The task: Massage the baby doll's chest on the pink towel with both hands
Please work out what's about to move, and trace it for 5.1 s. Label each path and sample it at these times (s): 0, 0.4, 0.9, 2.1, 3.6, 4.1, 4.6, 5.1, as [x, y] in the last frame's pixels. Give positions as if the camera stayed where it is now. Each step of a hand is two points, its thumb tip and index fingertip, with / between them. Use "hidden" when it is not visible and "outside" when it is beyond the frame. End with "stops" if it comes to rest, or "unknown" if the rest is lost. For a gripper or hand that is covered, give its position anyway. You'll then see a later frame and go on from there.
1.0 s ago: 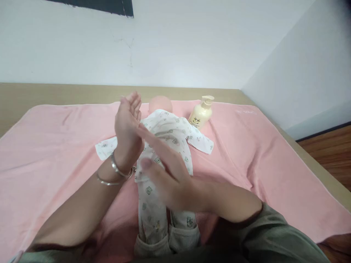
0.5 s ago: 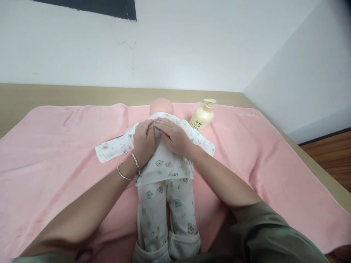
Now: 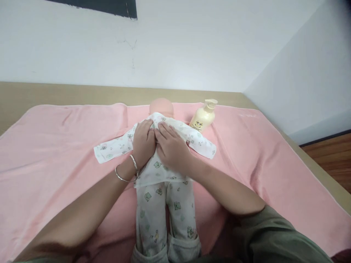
left hand: [151, 129]/[157, 124] [152, 129]/[156, 123] [152, 129]/[156, 122] [152, 124]/[157, 128] [156, 127]/[158, 129] [165, 139]/[163, 126] [152, 128]/[158, 124] [161, 133]/[157, 121]
right hand: [158, 143]/[153, 129] [158, 143]/[159, 127] [162, 136]/[167, 121] [159, 144]/[160, 127] [161, 139]/[165, 123] [170, 123]/[173, 116] [162, 135]/[163, 122] [166, 127]/[169, 116]

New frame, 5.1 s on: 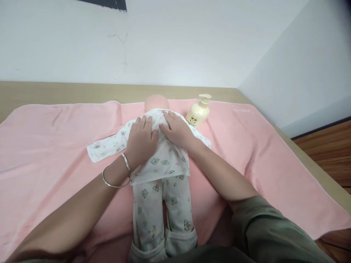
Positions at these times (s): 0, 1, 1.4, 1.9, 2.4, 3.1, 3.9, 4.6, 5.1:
left hand: [156, 130]/[151, 118] [154, 129]/[154, 121] [150, 126]/[154, 125] [152, 126]/[150, 118] [151, 130]/[156, 128] [155, 135]/[159, 129] [154, 129]/[148, 116] [147, 124]/[152, 125] [154, 130]/[156, 122]
right hand: [161, 123]/[164, 112] [164, 120]/[162, 112] [158, 136]/[156, 121] [161, 123]/[162, 112] [159, 131]/[158, 117] [162, 125]/[163, 116] [161, 125]/[159, 113] [156, 136]/[159, 121] [161, 128]/[164, 114]

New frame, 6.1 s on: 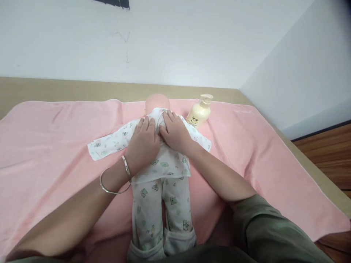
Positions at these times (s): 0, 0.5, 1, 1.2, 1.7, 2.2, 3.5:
left hand: [156, 132]/[153, 121] [150, 124]/[153, 122] [148, 126]/[151, 118] [147, 125]/[147, 117] [148, 125]/[148, 118] [148, 124]/[149, 118] [172, 103]/[175, 106]
right hand: [162, 126]/[164, 113] [156, 135]/[154, 122] [156, 140]/[156, 124] [155, 138]/[152, 125] [156, 132]/[152, 117] [155, 134]/[154, 120] [202, 93]/[197, 79]

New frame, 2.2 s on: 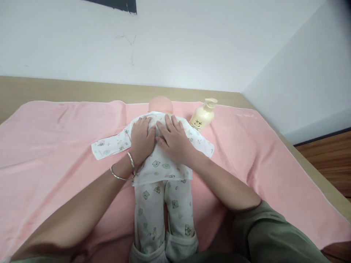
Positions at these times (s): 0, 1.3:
left hand: [152, 126]/[153, 119] [178, 106]/[179, 108]
right hand: [159, 136]/[158, 121] [208, 97]/[203, 83]

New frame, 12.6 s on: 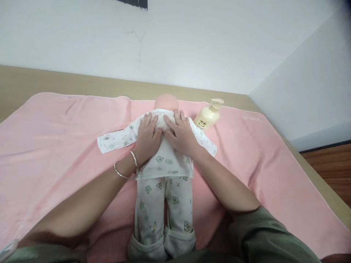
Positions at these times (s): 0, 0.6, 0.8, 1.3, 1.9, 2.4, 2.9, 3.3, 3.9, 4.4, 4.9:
left hand: [159, 127]/[158, 116] [162, 128]/[151, 114] [165, 131]/[159, 119] [158, 123]/[160, 128] [162, 130]/[166, 125] [164, 127]/[165, 121] [158, 125]/[161, 130] [162, 127]/[163, 126] [158, 123]/[161, 129] [165, 132]/[169, 127] [158, 122]/[161, 120]
right hand: [164, 129]/[162, 116] [169, 126]/[168, 116] [170, 124]/[175, 112] [163, 138]/[166, 124] [169, 130]/[170, 119] [172, 123]/[173, 116] [163, 135]/[166, 120] [169, 128]/[167, 120] [160, 136]/[164, 121] [174, 121]/[176, 114] [167, 134]/[170, 121]

